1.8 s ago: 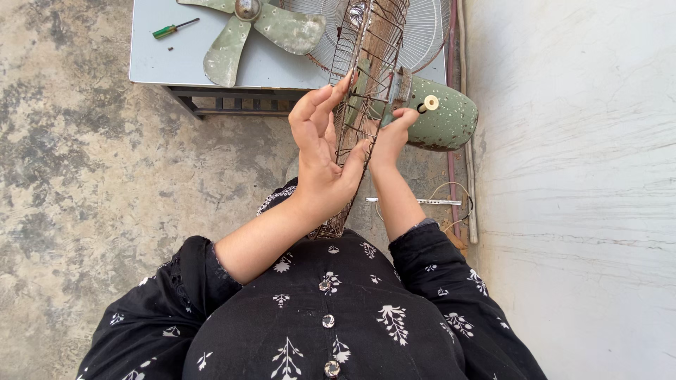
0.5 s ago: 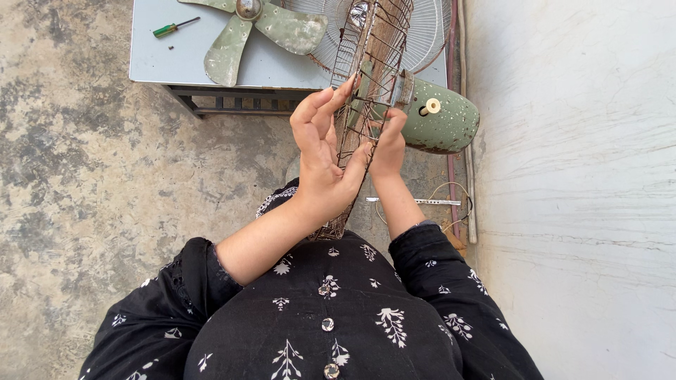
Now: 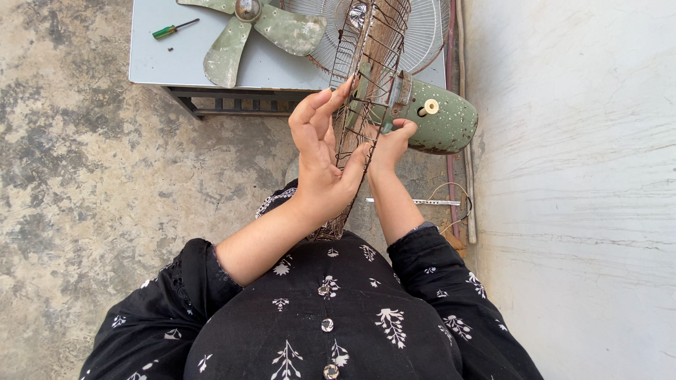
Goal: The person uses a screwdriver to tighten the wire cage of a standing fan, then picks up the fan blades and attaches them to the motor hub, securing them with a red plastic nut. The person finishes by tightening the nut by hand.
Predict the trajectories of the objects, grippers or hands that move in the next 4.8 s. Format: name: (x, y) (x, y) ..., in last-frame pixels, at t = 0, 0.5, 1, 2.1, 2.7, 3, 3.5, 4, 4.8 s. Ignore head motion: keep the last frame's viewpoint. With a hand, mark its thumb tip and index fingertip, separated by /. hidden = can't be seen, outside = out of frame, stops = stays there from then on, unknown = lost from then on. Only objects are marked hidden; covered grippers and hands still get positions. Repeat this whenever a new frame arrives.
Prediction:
teal-handled screwdriver: (387, 128) (387, 126) (393, 140) (381, 156) (382, 154) (382, 151) (381, 149) (373, 144) (375, 138)
right hand: (372, 123)/(398, 124) (366, 124)/(391, 121) (386, 132)/(393, 120) (374, 155)/(391, 151) (374, 151)/(391, 147) (374, 150)/(392, 146) (372, 147)/(390, 144) (368, 147)/(380, 133) (372, 137)/(389, 122)

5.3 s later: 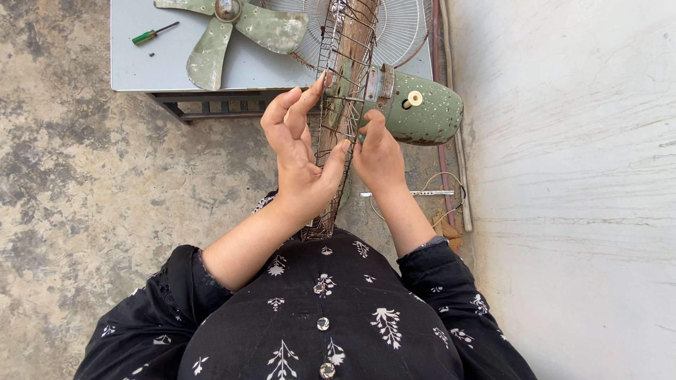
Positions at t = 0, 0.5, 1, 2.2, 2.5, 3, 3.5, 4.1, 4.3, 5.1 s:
right hand: (357, 141)/(369, 116) (360, 135)/(381, 105) (361, 144)/(369, 114) (359, 143)/(370, 123) (358, 144)/(370, 119) (357, 135)/(376, 109) (359, 141)/(368, 109) (359, 141)/(372, 117) stops

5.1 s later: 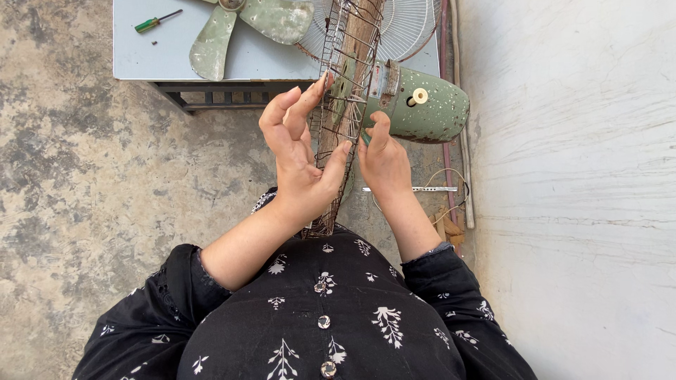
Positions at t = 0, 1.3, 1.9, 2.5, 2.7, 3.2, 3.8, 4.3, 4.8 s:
right hand: (361, 140)/(376, 116) (366, 128)/(394, 111) (363, 140)/(376, 118) (365, 125)/(389, 96) (364, 131)/(378, 99) (364, 143)/(380, 134) (361, 141)/(377, 132) (361, 141)/(376, 130) (359, 140)/(369, 114)

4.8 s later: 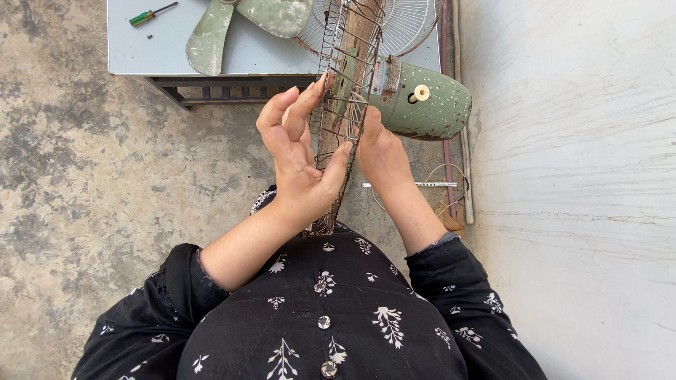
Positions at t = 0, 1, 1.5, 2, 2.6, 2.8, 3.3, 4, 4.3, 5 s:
teal-handled screwdriver: (371, 135) (377, 131) (368, 139) (366, 139) (368, 137) (369, 137) (370, 136) (357, 136) (357, 139) (370, 138)
rusty wire fan cage: (346, 102) (348, 103) (346, 104) (344, 99) (350, 87) stops
right hand: (359, 138)/(370, 111) (372, 130)/(390, 117) (360, 139)/(377, 126) (360, 139)/(374, 130) (353, 147)/(363, 130) (350, 152)/(363, 130) (366, 138)/(380, 129) (363, 151)/(362, 138) (359, 154)/(362, 141) (376, 130)/(399, 124)

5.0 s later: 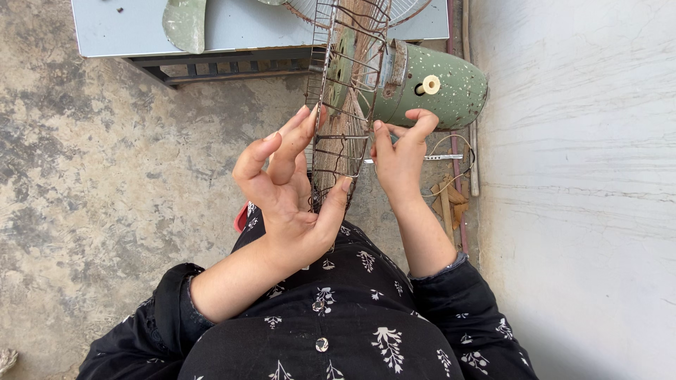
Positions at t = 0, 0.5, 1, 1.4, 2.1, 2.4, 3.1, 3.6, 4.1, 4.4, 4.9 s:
teal-handled screwdriver: (372, 137) (357, 135) (372, 138) (381, 139) (374, 138) (372, 137) (357, 132) (376, 135) (374, 132) (373, 131) (359, 130)
right hand: (379, 129)/(405, 120) (369, 148)/(373, 131) (367, 139)/(387, 121) (379, 127)/(403, 121) (370, 139)/(387, 124) (368, 139)/(384, 126) (371, 143)/(374, 122) (378, 129)/(401, 124) (373, 137)/(390, 107) (370, 136)/(378, 113) (364, 136)/(374, 108)

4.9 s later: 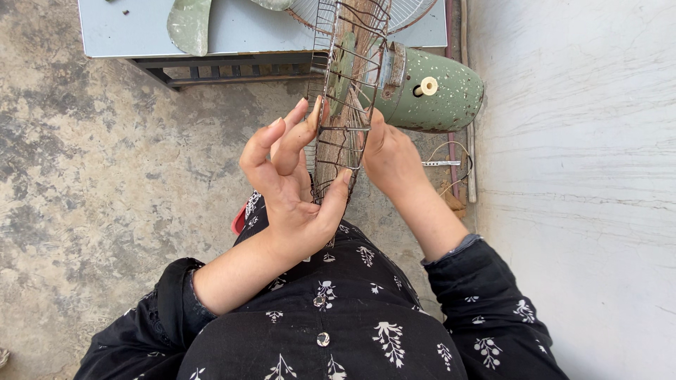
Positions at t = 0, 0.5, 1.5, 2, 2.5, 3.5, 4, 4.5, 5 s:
teal-handled screwdriver: (359, 129) (378, 127) (372, 133) (362, 128) (361, 128) (360, 126) (376, 135) (366, 150) (359, 152)
rusty wire fan cage: (346, 100) (346, 102) (347, 102) (346, 101) (347, 101) (347, 103) (344, 107) (344, 107) (342, 114)
left hand: (342, 173)/(279, 132) (342, 173)/(282, 133) (341, 172)/(280, 131) (342, 171)/(279, 130) (341, 171)/(278, 131) (343, 172)/(281, 134) (342, 177)/(283, 138) (338, 176)/(277, 136) (337, 183)/(274, 149)
right hand: (364, 135)/(374, 108) (376, 121)/(403, 104) (367, 139)/(381, 119) (356, 156)/(376, 123) (357, 155)/(375, 127) (348, 153)/(369, 127) (370, 123)/(397, 121) (358, 151)/(372, 141) (350, 160)/(364, 142)

